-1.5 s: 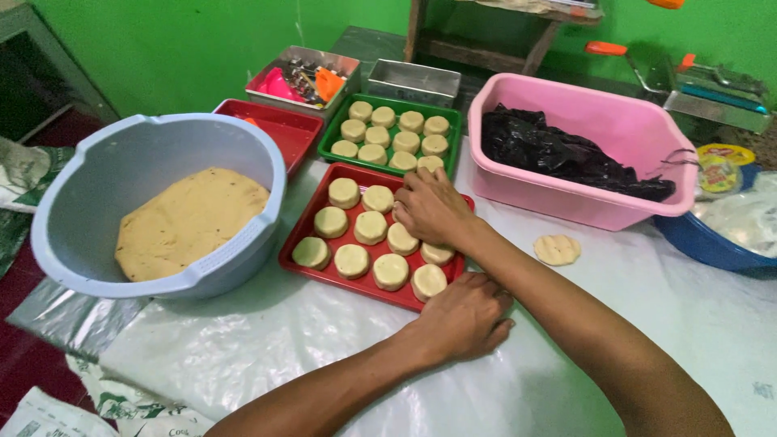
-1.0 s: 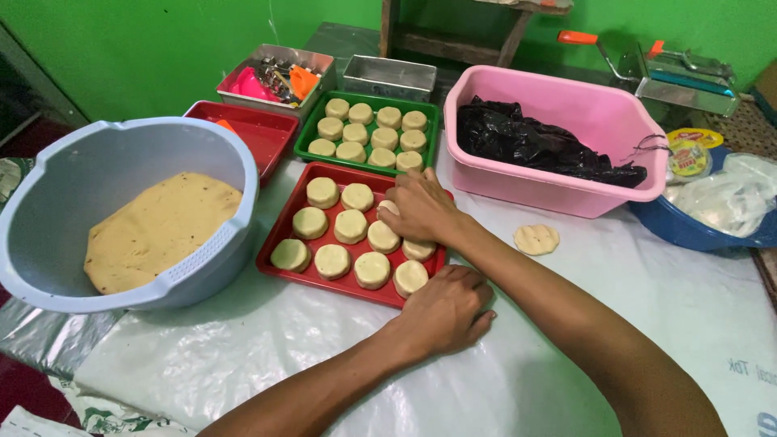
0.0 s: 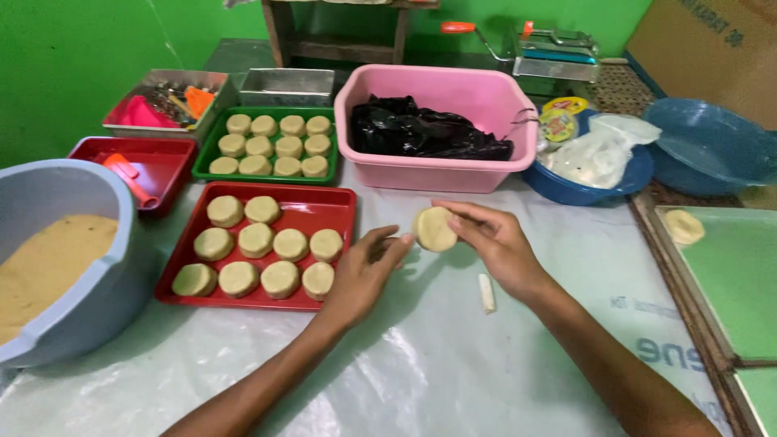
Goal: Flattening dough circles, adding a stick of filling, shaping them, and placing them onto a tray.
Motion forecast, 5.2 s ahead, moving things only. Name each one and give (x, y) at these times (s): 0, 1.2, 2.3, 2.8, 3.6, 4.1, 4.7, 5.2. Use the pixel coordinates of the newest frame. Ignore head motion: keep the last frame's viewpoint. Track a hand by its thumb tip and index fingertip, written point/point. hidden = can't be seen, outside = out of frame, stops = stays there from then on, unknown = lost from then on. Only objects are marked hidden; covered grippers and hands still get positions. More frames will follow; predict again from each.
round dough disc: (436, 228) (471, 266) (444, 254) (460, 272) (455, 274) stops
short white stick: (487, 293) (487, 293) (487, 293) (504, 278) (467, 256) (466, 258) (465, 261) (462, 266)
left hand: (408, 239)/(396, 231) (477, 279)/(453, 218) (468, 290)/(452, 233) (466, 293)/(464, 257) (471, 287)/(460, 254) (464, 297)/(451, 257) stops
right hand: (450, 221)/(437, 200) (446, 278)/(447, 248) (498, 259)/(498, 247) (496, 281)/(494, 267) (469, 259)/(468, 239) (470, 260)/(463, 243) (470, 262)/(461, 248) (469, 267)/(460, 258)

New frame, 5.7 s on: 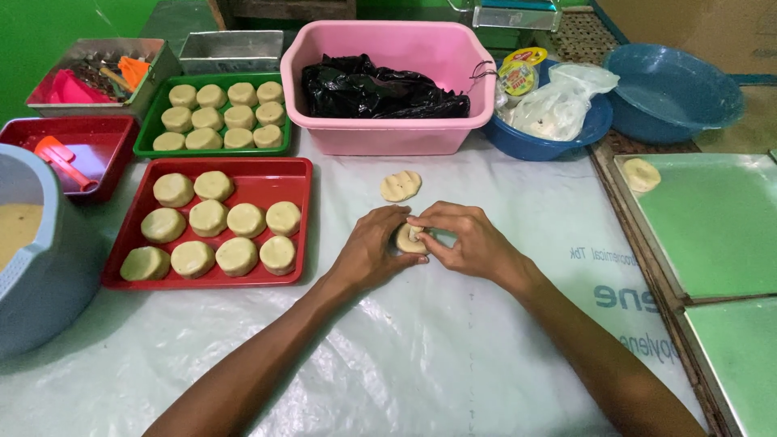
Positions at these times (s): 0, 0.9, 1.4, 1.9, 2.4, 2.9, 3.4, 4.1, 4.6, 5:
round dough disc: (412, 238) (410, 238) (411, 239) (411, 239) (412, 239) (417, 240) (419, 240) (415, 243) (437, 212) (649, 130)
short white stick: (415, 231) (415, 230) (415, 230) (417, 228) (418, 225) (449, 227) (449, 227) (449, 241) stops
left hand: (425, 264)/(413, 224) (425, 266)/(414, 223) (424, 266)/(415, 224) (424, 266)/(415, 224) (424, 266)/(414, 223) (426, 266)/(414, 243) (420, 247)/(415, 234) (403, 235)/(398, 236) (403, 224)/(388, 181) (430, 269)/(418, 224)
right hand: (423, 237)/(415, 228) (416, 238)/(418, 227) (417, 239)/(419, 229) (415, 239)/(422, 230) (415, 236)/(422, 223) (445, 217)/(439, 207) (432, 226)/(428, 220) (424, 240)/(423, 230) (442, 216)/(441, 203) (658, 128)/(645, 112)

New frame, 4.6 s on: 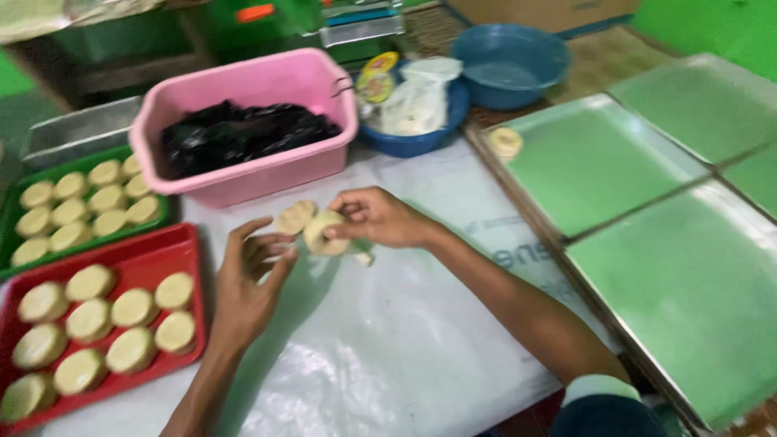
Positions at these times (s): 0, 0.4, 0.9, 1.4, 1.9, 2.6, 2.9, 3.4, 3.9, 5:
round dough disc: (325, 233) (501, 96) (555, 128) (549, 128) (543, 132) (531, 134) (536, 128) (531, 130) (537, 121) (534, 131)
left hand: (295, 255)/(268, 219) (339, 288)/(320, 248) (340, 307)/(326, 265) (339, 306)/(325, 268) (345, 306)/(331, 271) (347, 302)/(344, 279) (346, 304)/(346, 288) (350, 302)/(350, 290) (348, 301)/(349, 291) (352, 307)/(348, 290)
right hand: (330, 236)/(327, 223) (488, 99)/(477, 88) (541, 120)/(541, 127) (540, 119)/(540, 124) (552, 127)/(545, 124) (539, 129)/(543, 131) (544, 120)/(547, 110) (539, 121)/(536, 118) (545, 111)/(540, 106) (535, 155)/(548, 116)

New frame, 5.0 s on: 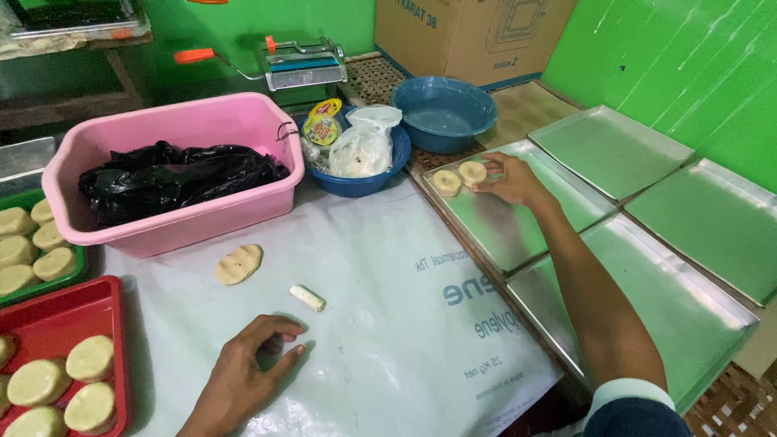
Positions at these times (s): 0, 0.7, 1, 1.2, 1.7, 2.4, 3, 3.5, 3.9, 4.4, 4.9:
round dough disc: (472, 174) (451, 181) stops
round dough disc: (5, 348) (5, 348) (5, 348) (5, 348) (5, 348) (5, 348) (5, 348) (5, 348) (5, 348) outside outside
left hand: (305, 354)/(300, 337) (300, 348)/(299, 321) (279, 335)/(293, 319) (287, 351)/(307, 376) (273, 329)/(290, 345) (278, 336)/(300, 308) (272, 355)/(254, 328) (251, 333)/(256, 316) (253, 345)/(258, 334) (241, 339)/(245, 344) (241, 341)/(245, 340)
right hand: (475, 193)/(484, 157) (486, 174)/(498, 173) (400, 367)/(380, 365) outside (294, 392)/(265, 398) (320, 350)/(281, 368) (304, 356)/(265, 364) (209, 292)/(202, 290) (27, 348)/outside (25, 357)/outside outside

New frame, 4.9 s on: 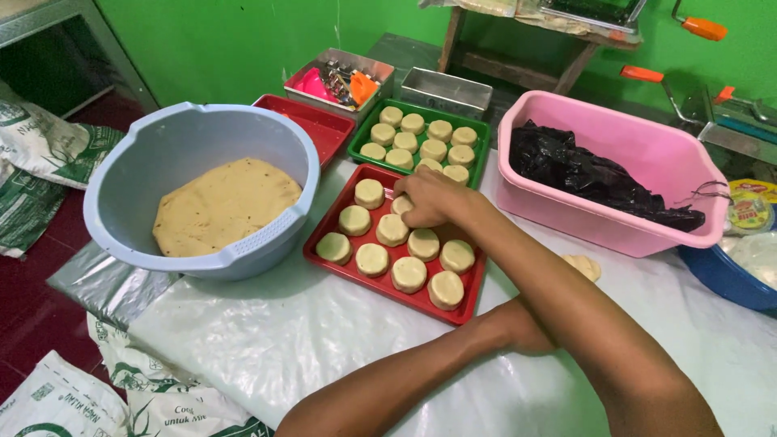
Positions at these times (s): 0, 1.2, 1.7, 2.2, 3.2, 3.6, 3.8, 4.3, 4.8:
round dough disc: (403, 206) (592, 280) (614, 318) (608, 321) (604, 320) (613, 338) (624, 332) (612, 308) (611, 336)
left hand: (561, 330)/(551, 328) (593, 287)/(584, 262) (623, 344)/(610, 298) (609, 316)/(604, 304) (608, 337)/(580, 271) (620, 337)/(596, 272) (633, 355)/(601, 278) (609, 308)/(573, 261) (589, 310)/(582, 296)
right hand: (411, 220)/(399, 204) (584, 310)/(603, 249) (596, 323)/(604, 291) (581, 329)/(599, 294) (594, 330)/(602, 280) (577, 339)/(591, 308) (585, 329)/(605, 314) (611, 340)/(619, 280) (608, 361)/(602, 320)

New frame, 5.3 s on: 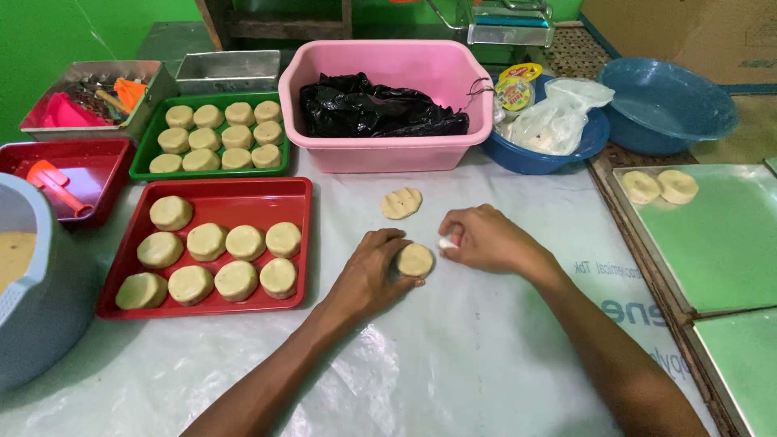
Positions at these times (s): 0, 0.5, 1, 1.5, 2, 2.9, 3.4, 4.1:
short white stick: (448, 244) (422, 246) (420, 248) (417, 253) (416, 256) (418, 254) (419, 253) (425, 238)
right hand: (451, 256)/(447, 241) (431, 252)/(418, 238) (430, 252)/(418, 238) (427, 259)/(420, 254) (425, 263)/(421, 256) (423, 260)/(422, 255) (420, 262)/(427, 254) (427, 245)/(431, 234)

